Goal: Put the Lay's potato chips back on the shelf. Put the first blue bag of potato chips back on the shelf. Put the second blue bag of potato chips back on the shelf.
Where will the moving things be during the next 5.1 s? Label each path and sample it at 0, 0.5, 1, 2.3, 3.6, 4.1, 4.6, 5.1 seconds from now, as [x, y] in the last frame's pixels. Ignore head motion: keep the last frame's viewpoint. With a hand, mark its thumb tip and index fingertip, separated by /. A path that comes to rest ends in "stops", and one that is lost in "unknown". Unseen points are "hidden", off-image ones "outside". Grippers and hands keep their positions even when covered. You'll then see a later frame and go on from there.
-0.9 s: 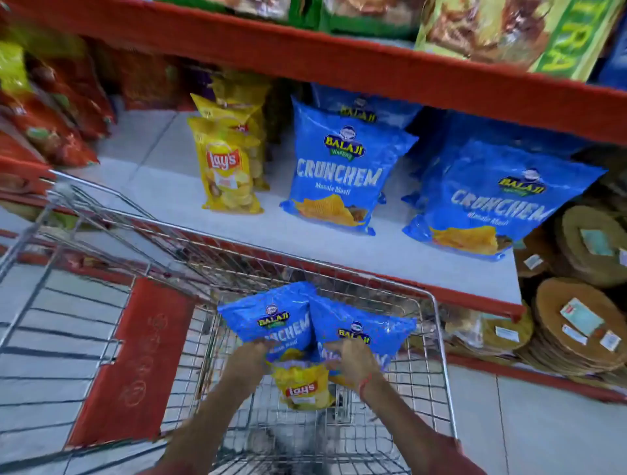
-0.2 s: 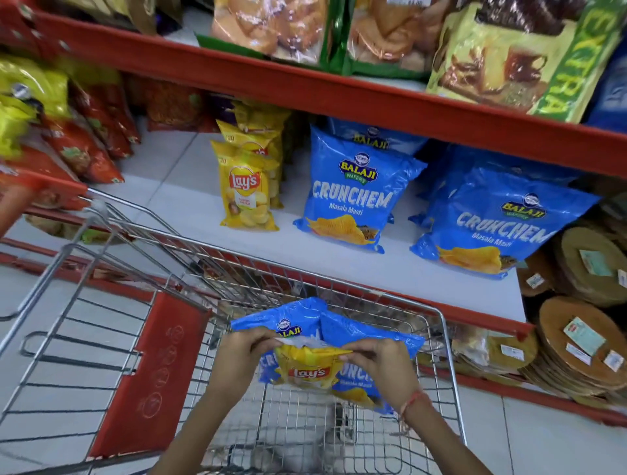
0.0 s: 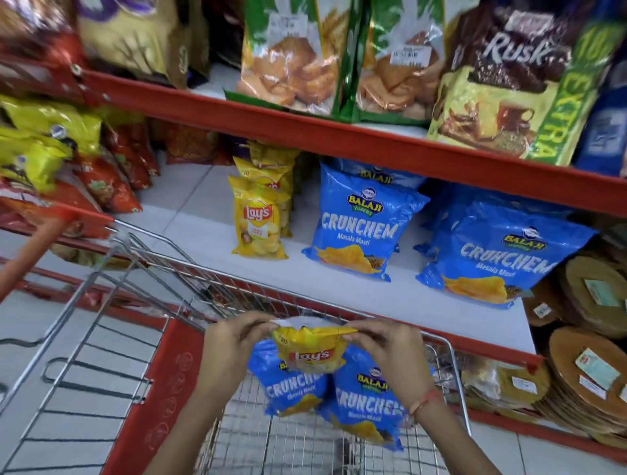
yellow Lay's chips bag: [312, 350] [276, 239] [276, 244] stops
blue Balaji Crunchem chips bag: [289, 378] [289, 378] [289, 378] [304, 321] [390, 267] stops
blue Balaji Crunchem chips bag: [366, 396] [366, 396] [366, 396] [366, 396] [366, 396] [364, 408] [428, 381] [572, 325]
left hand: [270, 327]/[279, 328] [236, 215]/[238, 213] [233, 264]/[223, 260] [233, 288]/[242, 280] [338, 345]/[339, 332] [329, 367]/[331, 360] [382, 325]/[383, 323] [533, 268]/[527, 264]
right hand: [347, 337]/[345, 330] [308, 215]/[306, 210] [312, 253]/[312, 246] [380, 280]/[378, 271] [411, 352]/[409, 344] [431, 393]/[422, 389] [513, 366]/[512, 358] outside

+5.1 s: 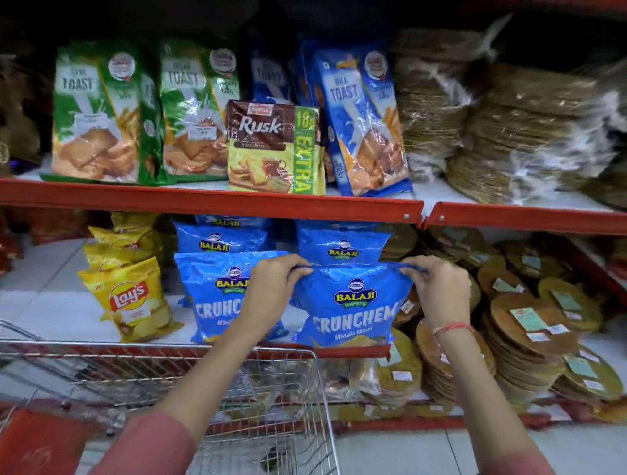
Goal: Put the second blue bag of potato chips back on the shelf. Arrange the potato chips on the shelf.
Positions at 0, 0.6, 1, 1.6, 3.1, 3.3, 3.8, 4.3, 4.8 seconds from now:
yellow Lay's chips bag: [130, 300] [130, 300] [130, 300] [106, 299] stops
blue Balaji Crunchem chips bag: [227, 297] [227, 297] [227, 297] [227, 297] [195, 297] stops
blue Balaji Crunchem chips bag: [351, 307] [349, 301] [349, 301] [349, 301] [349, 301] [349, 301] [351, 305] [336, 304] [342, 300]
left hand: [308, 269]/[308, 268] [288, 264]/[285, 260] [118, 260]/[120, 251] [72, 264]/[80, 265] [155, 253]/[156, 248] [183, 240]/[183, 233] [315, 277]/[314, 267] [291, 266]/[296, 262] [164, 253]/[167, 245]
right hand: [407, 271]/[403, 265] [337, 260]/[341, 248] [164, 251]/[167, 249] [124, 268]/[128, 264] [232, 251]/[233, 251] [248, 249]/[254, 246] [395, 275]/[382, 259] [374, 264]/[369, 261] [220, 236]/[217, 231]

